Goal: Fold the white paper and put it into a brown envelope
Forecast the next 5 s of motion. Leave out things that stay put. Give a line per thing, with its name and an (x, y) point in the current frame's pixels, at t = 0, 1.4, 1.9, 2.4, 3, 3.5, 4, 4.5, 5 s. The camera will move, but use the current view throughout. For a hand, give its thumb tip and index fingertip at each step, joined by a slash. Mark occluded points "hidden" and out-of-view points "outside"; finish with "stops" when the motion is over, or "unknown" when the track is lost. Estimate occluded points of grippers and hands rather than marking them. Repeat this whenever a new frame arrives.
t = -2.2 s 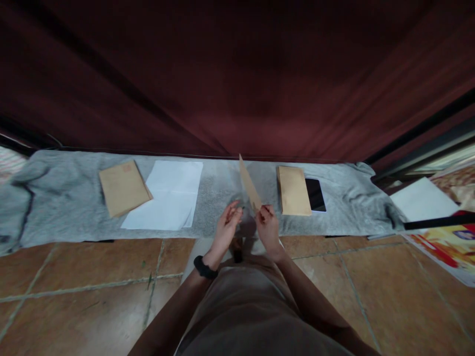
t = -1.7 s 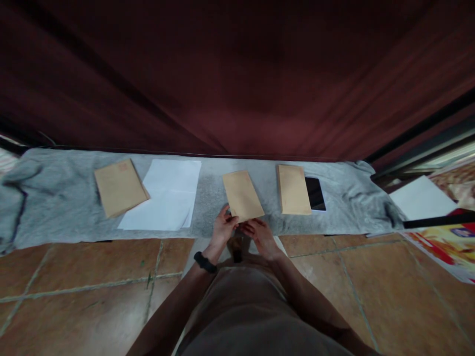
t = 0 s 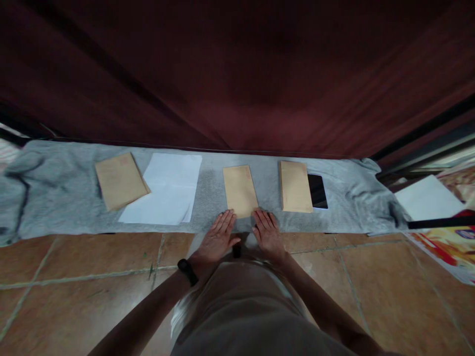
left hand: (239, 238)/(238, 216) (246, 238)/(247, 218) (250, 234)/(250, 216) (250, 238)/(250, 218) (248, 238)/(246, 217) (240, 239)/(238, 217) (235, 238)/(232, 218) (236, 238)/(232, 217) (227, 214)/(223, 206)
right hand: (253, 229)/(252, 213) (238, 182)/(233, 175) (239, 200)/(230, 193) (243, 189)/(240, 179) (247, 231)/(244, 214) (253, 230)/(252, 213) (258, 225)/(256, 211) (258, 209)/(256, 208) (255, 206)/(257, 209)

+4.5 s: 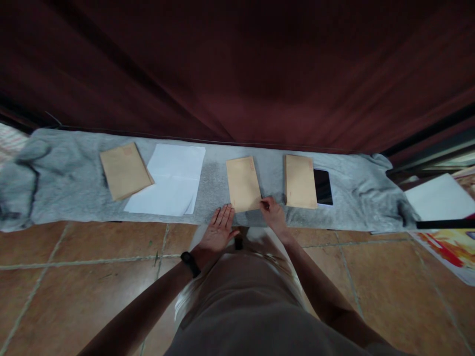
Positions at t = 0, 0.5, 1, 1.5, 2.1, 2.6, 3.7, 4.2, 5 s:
left hand: (238, 231)/(235, 210) (230, 207)/(226, 198) (237, 199)/(234, 195) (230, 203)/(228, 196) (251, 221)/(252, 206) (251, 226)/(252, 207) (232, 203)/(227, 195) (235, 200)/(230, 196) (240, 206)/(237, 200)

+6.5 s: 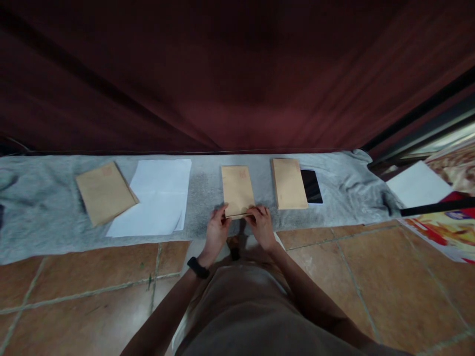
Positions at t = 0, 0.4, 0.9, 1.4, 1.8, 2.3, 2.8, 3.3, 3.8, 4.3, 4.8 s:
brown envelope: (237, 190) (237, 190) (238, 189) (238, 190) (238, 190) (238, 190) (238, 190) (238, 191) (239, 191) (238, 190) (272, 174)
left hand: (229, 219)/(229, 207) (230, 218)/(231, 219) (232, 223)/(239, 215) (237, 233)/(239, 216) (240, 234)/(241, 215) (242, 233)/(241, 214) (242, 233)/(238, 214) (238, 234)/(235, 215) (232, 223)/(233, 214) (239, 212)/(227, 197) (262, 209)/(255, 201)
right hand: (248, 217)/(245, 213) (250, 215)/(247, 216) (246, 218)/(241, 214) (242, 232)/(239, 217) (245, 230)/(242, 216) (247, 228)/(246, 213) (249, 227)/(248, 213) (255, 226)/(254, 212) (252, 226)/(253, 211) (251, 224)/(250, 208) (279, 203)/(273, 208)

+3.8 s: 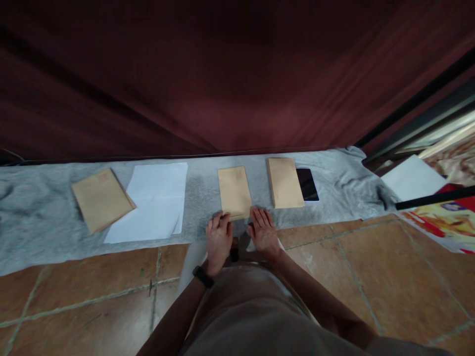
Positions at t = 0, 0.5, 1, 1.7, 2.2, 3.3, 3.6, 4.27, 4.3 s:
brown envelope: (235, 192) (234, 191) (267, 174) (288, 181) stops
left hand: (229, 224)/(230, 215) (235, 213)/(223, 199) (257, 209)/(251, 201) (282, 201)/(281, 198) (278, 202)/(278, 194) (257, 210)/(260, 200) (210, 226)/(209, 214) (169, 237)/(163, 227) (168, 237)/(163, 227)
right hand: (249, 226)/(250, 211) (248, 224)/(247, 208) (274, 202)/(269, 208) (294, 200)/(289, 209) (293, 203)/(290, 210) (284, 205)/(281, 215) (262, 212)/(262, 219) (223, 220)/(220, 225) (223, 220)/(220, 225)

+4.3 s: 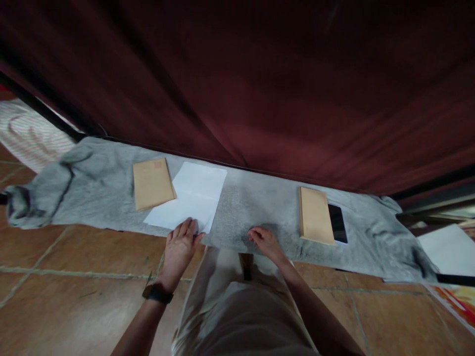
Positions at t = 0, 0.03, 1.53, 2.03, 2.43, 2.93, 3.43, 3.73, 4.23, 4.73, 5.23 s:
white paper sheet: (191, 196) (191, 196) (259, 217) (260, 221) (256, 215) stops
left hand: (201, 234)/(197, 222) (200, 233)/(197, 223) (239, 225)/(234, 217) (238, 225)/(235, 222) (234, 221)/(233, 213) (255, 224)/(255, 210) (252, 226)/(245, 209) (241, 230)/(236, 213) (241, 249)/(244, 227) (252, 198)/(252, 188) (247, 197)/(245, 187)
right hand: (251, 233)/(247, 237) (251, 233)/(247, 237) (274, 226)/(272, 226) (277, 228)/(273, 232) (276, 224)/(276, 216) (259, 230)/(255, 215) (263, 228)/(265, 214) (274, 231)/(276, 219) (282, 241)/(279, 226) (257, 200)/(256, 191) (273, 196)/(273, 187)

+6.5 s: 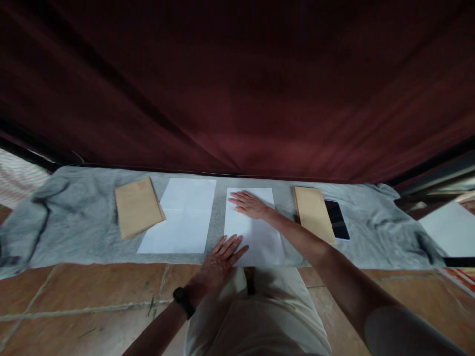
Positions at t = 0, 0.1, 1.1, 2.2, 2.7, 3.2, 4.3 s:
white paper sheet: (252, 223) (252, 223) (252, 223) (252, 220) (252, 219) (252, 217) (252, 212)
left hand: (231, 261)/(248, 249) (231, 261)/(248, 250) (232, 260)/(245, 250) (232, 222)/(229, 228) (232, 218)/(227, 219) (232, 214)/(227, 215) (233, 202)/(228, 203)
right hand: (237, 210)/(230, 202) (239, 203)/(232, 195) (263, 225)/(258, 214) (276, 227)/(274, 231) (275, 223)/(276, 227) (273, 218)/(277, 223) (272, 207)/(278, 212)

